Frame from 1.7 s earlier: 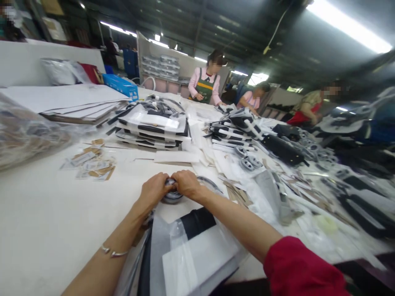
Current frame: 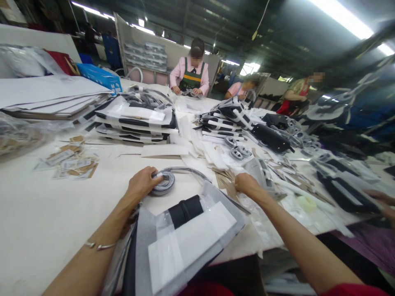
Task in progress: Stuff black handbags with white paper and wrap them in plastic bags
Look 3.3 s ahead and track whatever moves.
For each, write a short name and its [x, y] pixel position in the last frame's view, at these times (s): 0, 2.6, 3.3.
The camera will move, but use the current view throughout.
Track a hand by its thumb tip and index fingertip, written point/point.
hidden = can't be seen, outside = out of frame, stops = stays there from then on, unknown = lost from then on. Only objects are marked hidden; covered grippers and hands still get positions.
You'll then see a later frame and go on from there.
white paper band: [233, 178] [166, 178] [160, 186]
right hand: [239, 186]/[237, 186] [179, 184]/[182, 183] [170, 189]/[172, 188]

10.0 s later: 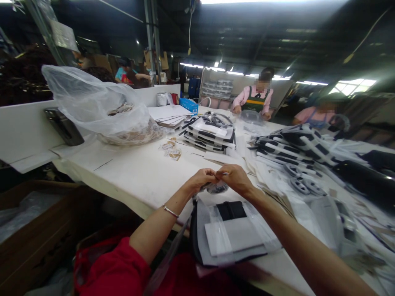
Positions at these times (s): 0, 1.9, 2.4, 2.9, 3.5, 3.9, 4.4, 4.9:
coiled strap in plastic wrap: [217, 186] [216, 178] [214, 177] [215, 178] [212, 178] [213, 179] stops
white paper band: [219, 175] [208, 171] [207, 170] [214, 174] [213, 174] [214, 174] [216, 177] [216, 178]
left hand: [219, 182]/[217, 177] [209, 174]/[211, 173] [209, 173]/[211, 171] [214, 175]/[211, 172] [215, 176]/[211, 171] [216, 176]/[212, 172] [218, 177]/[216, 174] [198, 170]/[195, 168]
right hand: [218, 174]/[216, 179] [372, 243]/[369, 250] [383, 267]/[383, 274] unknown

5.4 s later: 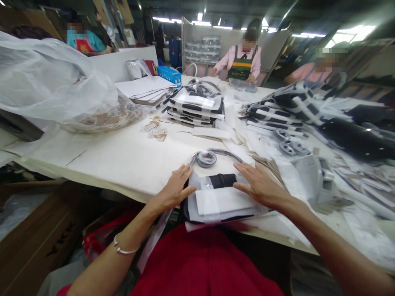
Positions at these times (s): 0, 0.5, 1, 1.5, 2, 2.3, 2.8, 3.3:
black handbag wrapped in white padding: [219, 195] [225, 194] [226, 197] [221, 143] [198, 95] [196, 88] [193, 94] [189, 94]
left hand: [194, 187]/[192, 169] [173, 185]/[174, 187] [192, 203]/[192, 191] [175, 143]/[178, 130] [178, 131]/[174, 132] [194, 146]/[193, 140] [194, 150]/[195, 143] [196, 151]/[196, 146]
right hand: [234, 183]/[233, 167] [272, 173]/[269, 172] [269, 191]/[267, 192] [263, 141]/[256, 138] [225, 83]/[227, 84] [214, 89]/[218, 75] [196, 100]/[196, 89] [198, 126]/[200, 112]

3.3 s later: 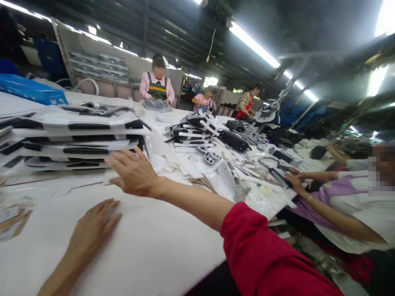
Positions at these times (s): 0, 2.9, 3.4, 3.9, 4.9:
black handbag with gold clasp: [233, 140] [233, 142] [249, 123] [249, 110] [152, 263]
right hand: [107, 181]/[105, 159] [236, 146]/[237, 146] [251, 128]/[254, 129] [262, 120]/[264, 122] [193, 261]/[180, 250]

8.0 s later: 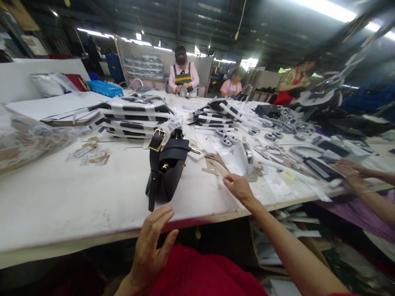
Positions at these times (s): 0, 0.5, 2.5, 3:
translucent tissue strip: [219, 169] [194, 221] hidden [201, 216]
left hand: [172, 228]/[174, 214] [199, 199]/[200, 201] unknown
right hand: [225, 180]/[223, 183] [210, 199]/[209, 204] [208, 189]/[206, 195] [204, 225]/[198, 202]

